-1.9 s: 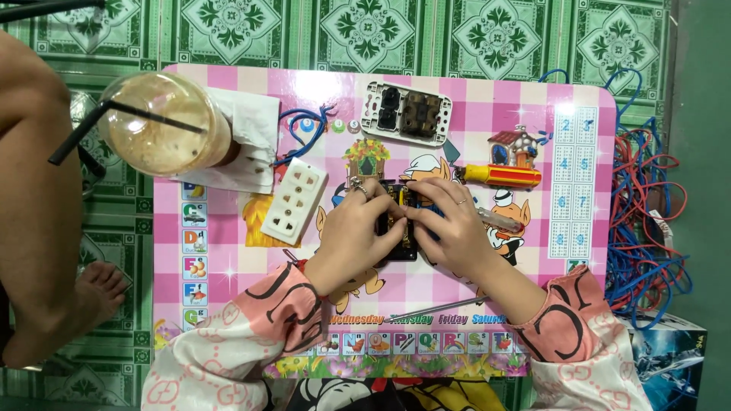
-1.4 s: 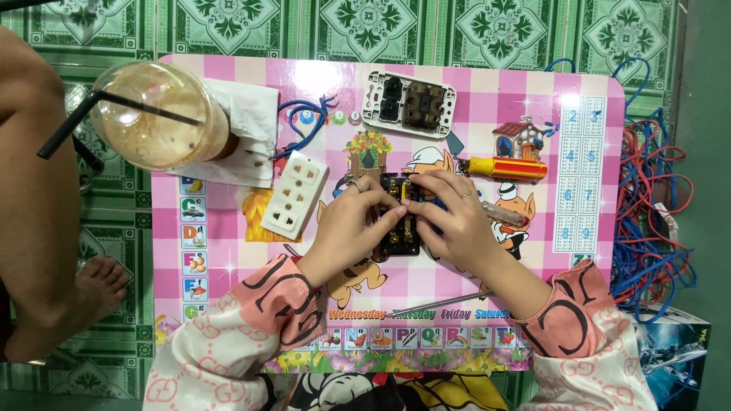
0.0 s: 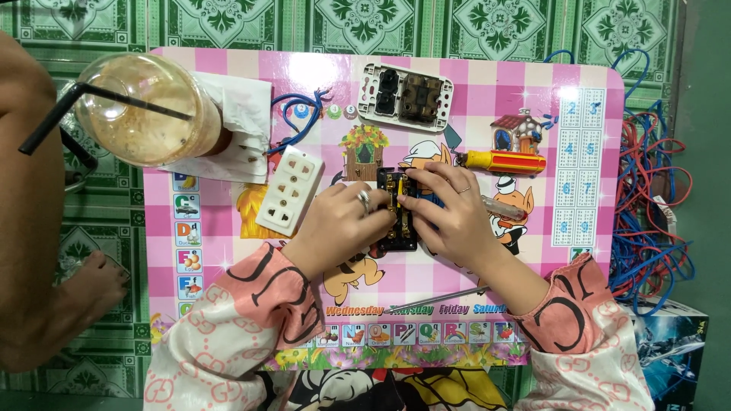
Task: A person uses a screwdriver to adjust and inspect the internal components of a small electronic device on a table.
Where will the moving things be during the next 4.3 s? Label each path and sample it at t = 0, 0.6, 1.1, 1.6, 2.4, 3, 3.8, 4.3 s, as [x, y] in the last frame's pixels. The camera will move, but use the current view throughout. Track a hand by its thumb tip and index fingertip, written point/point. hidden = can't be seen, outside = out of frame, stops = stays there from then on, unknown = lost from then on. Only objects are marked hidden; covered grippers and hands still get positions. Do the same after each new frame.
black socket base with brass contacts: [397, 209] [397, 210] [397, 209] [397, 209] [398, 209] [394, 207] [411, 212] [411, 189]
left hand: [395, 212]/[387, 218] [390, 214]/[388, 205] [393, 215]/[389, 202] [395, 209]/[395, 205] [393, 209]/[390, 209] [367, 218]/[365, 189] [389, 237]/[394, 158] [392, 213]/[396, 139]
right hand: [413, 203]/[400, 199] [412, 202]/[401, 200] [412, 203]/[399, 199] [411, 203]/[399, 199] [411, 204]/[398, 198] [399, 261]/[399, 179] [403, 300]/[412, 165] [422, 217]/[414, 148]

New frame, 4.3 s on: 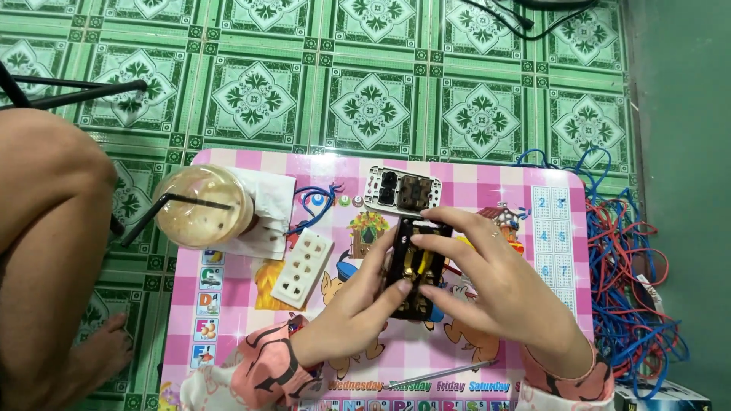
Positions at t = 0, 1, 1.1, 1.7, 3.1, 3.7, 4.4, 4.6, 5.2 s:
left hand: [401, 287]/[404, 228] [402, 282]/[401, 224] [402, 282]/[402, 225] [401, 284]/[401, 226] [411, 316]/[394, 227] [405, 303]/[396, 227] [390, 281]/[387, 226] [396, 287]/[394, 226] [405, 277]/[409, 223]
right hand: [426, 291]/[418, 239] [414, 282]/[412, 248] [415, 282]/[412, 249] [420, 279]/[408, 249] [423, 284]/[431, 270] [444, 292]/[433, 273] [430, 290]/[421, 271] [444, 295]/[432, 271] [427, 266]/[424, 211]

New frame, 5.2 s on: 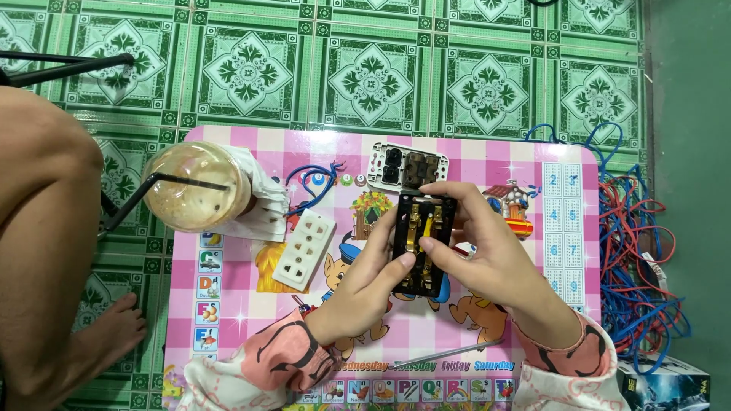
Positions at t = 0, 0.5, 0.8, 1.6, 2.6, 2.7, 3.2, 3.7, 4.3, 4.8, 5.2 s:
black socket base with brass contacts: [423, 247] [426, 250] [429, 252] [429, 260] [419, 253] [408, 238] [415, 253] [420, 275] [415, 253] stops
clear-handled tester screwdriver with red shaft: hidden hidden hidden hidden hidden hidden [498, 258] [606, 325] [526, 310] [507, 311] [527, 316]
left hand: [406, 259]/[410, 204] [412, 275]/[412, 206] [414, 277]/[404, 202] [397, 295]/[413, 214] [404, 272]/[398, 203] [394, 254]/[388, 188] [397, 289]/[396, 201] [411, 302]/[399, 219] [411, 284]/[390, 199] [413, 279]/[389, 199] [415, 287]/[391, 201]
right hand: [428, 247]/[425, 191] [433, 258]/[431, 199] [437, 262]/[438, 201] [435, 277]/[442, 214] [431, 261]/[435, 200] [452, 235]/[452, 180] [503, 274]/[513, 256] [647, 355]/[679, 313] [532, 320]/[550, 308] [495, 316]/[518, 304] [529, 325]/[552, 310]

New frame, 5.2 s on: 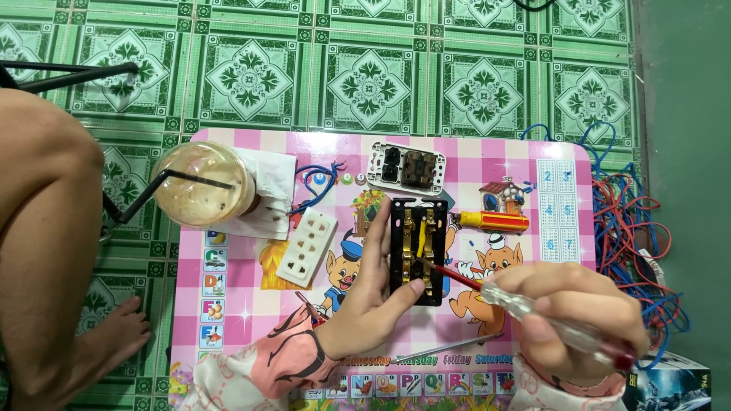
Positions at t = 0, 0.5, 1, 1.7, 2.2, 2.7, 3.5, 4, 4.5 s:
black socket base with brass contacts: [418, 251] [417, 253] [421, 257] [428, 266] [427, 269] [408, 252] [412, 279] [401, 273] [401, 267]
clear-handled tester screwdriver with red shaft: [528, 311] [497, 341] [569, 336] [548, 344] [512, 350] [535, 270] hidden hidden hidden
left hand: [417, 284]/[392, 201] [412, 273]/[391, 199] [405, 277]/[392, 208] [409, 300]/[406, 221] [413, 298]/[406, 221] [392, 288]/[384, 198] [400, 295]/[400, 230] [402, 289]/[389, 235] [403, 272]/[398, 262]
right hand: [530, 320]/[552, 304] [472, 347]/[497, 344] [585, 363]/[615, 327] [546, 371]/[582, 339] [515, 376]/[534, 362] [529, 287]/[553, 272] [442, 281]/[424, 264] [412, 264]/[407, 265] [411, 259]/[406, 259]

